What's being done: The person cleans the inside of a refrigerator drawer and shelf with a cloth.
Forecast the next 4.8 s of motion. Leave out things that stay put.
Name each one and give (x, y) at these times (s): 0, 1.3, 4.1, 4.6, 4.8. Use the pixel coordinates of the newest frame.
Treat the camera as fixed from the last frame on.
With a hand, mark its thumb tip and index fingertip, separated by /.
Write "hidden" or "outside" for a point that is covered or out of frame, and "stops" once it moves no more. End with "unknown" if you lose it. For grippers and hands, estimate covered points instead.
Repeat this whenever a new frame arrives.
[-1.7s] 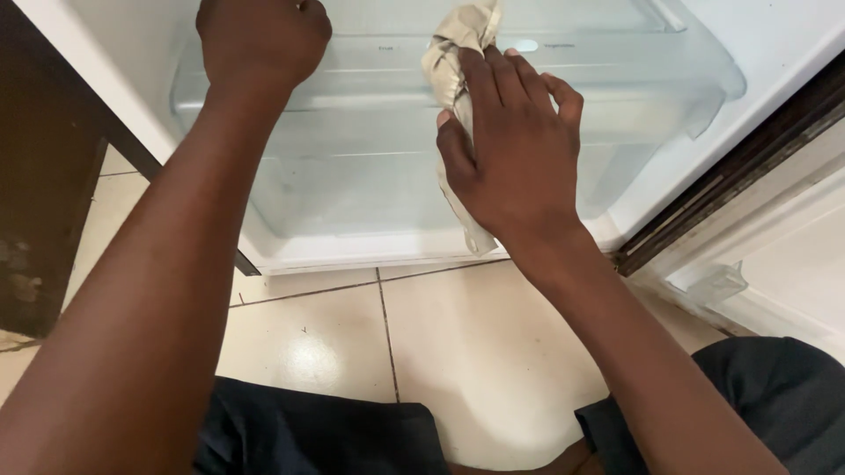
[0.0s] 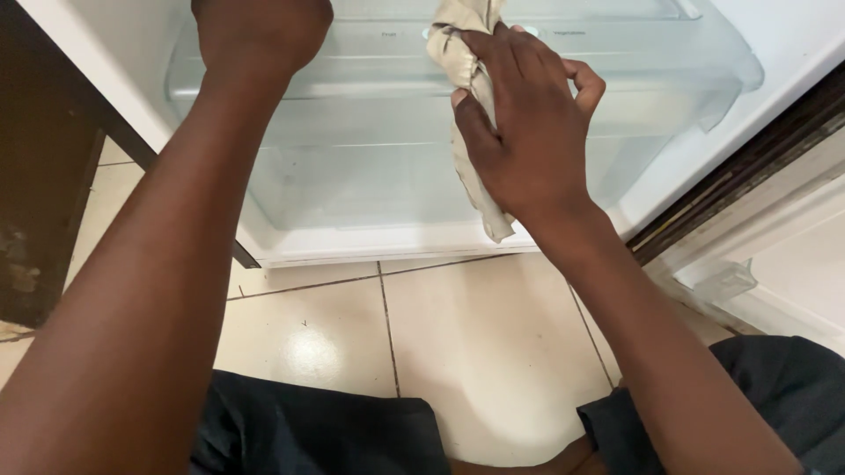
beige cleaning cloth: (469, 99) (482, 113) hidden hidden hidden
right hand: (461, 98)/(469, 40) (487, 57)/(503, 20) unknown

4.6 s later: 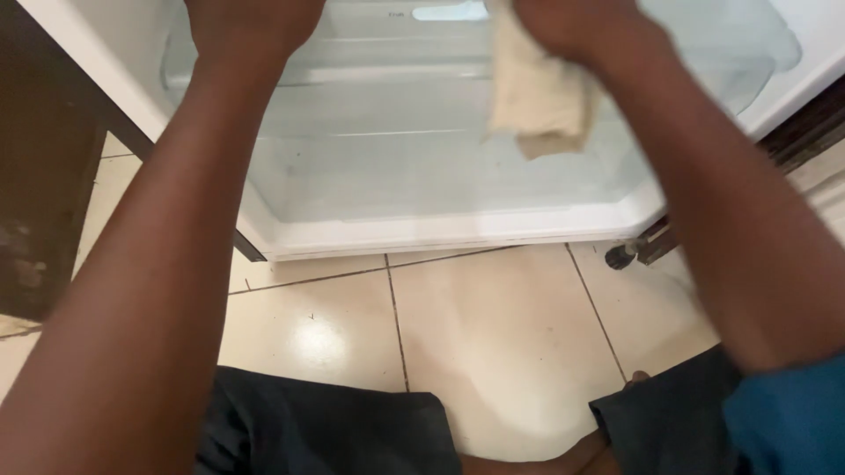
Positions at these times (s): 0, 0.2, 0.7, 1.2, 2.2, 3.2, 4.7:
beige cleaning cloth: hidden hidden (472, 55) (450, 46) (431, 61) (363, 83) (435, 126)

